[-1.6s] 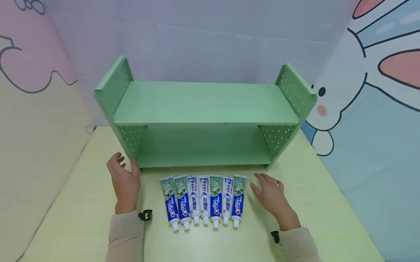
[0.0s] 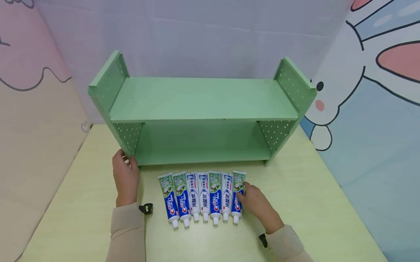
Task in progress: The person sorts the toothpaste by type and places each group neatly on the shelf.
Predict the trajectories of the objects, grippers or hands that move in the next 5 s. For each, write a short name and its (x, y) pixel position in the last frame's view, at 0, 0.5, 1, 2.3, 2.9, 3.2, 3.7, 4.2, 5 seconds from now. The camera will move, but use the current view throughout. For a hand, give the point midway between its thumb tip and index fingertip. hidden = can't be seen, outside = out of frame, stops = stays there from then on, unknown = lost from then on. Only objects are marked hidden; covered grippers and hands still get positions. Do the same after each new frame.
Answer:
green and blue Crest toothpaste tube: (238, 196) (237, 196) (238, 196) (242, 196) (246, 196) (247, 195) (248, 186) (251, 169) (247, 152)
right hand: (241, 189) (240, 189) (240, 189) (243, 188) (245, 188) (245, 186) (248, 178) (251, 162) (248, 144)

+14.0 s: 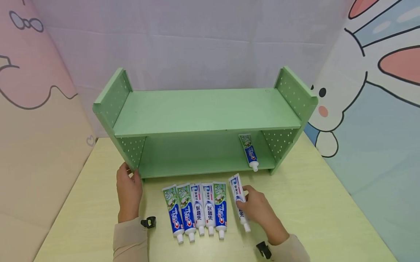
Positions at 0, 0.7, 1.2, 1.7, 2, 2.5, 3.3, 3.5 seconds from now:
white toothpaste tube: (240, 202) (246, 195) (250, 190) (256, 180) (261, 173) (265, 163) (269, 136) (271, 128)
right hand: (239, 196) (244, 188) (247, 183) (255, 172) (259, 166) (264, 157) (269, 129) (271, 120)

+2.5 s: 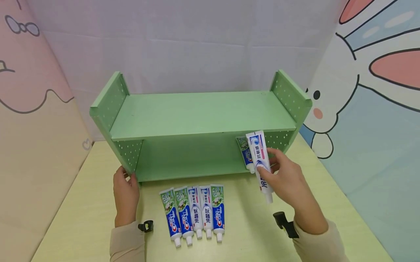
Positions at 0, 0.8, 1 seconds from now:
white toothpaste tube: (262, 165) (266, 139) (267, 130)
right hand: (261, 159) (266, 132) (268, 123)

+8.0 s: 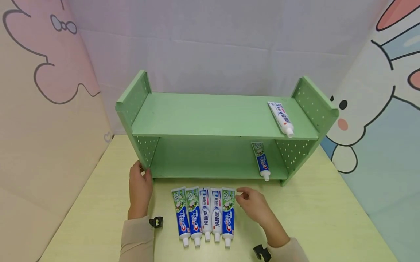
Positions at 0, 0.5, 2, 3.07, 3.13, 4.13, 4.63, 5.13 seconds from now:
right hand: (235, 194) (231, 200) (231, 208) (229, 208) (229, 208) (230, 209) (232, 209) (234, 208)

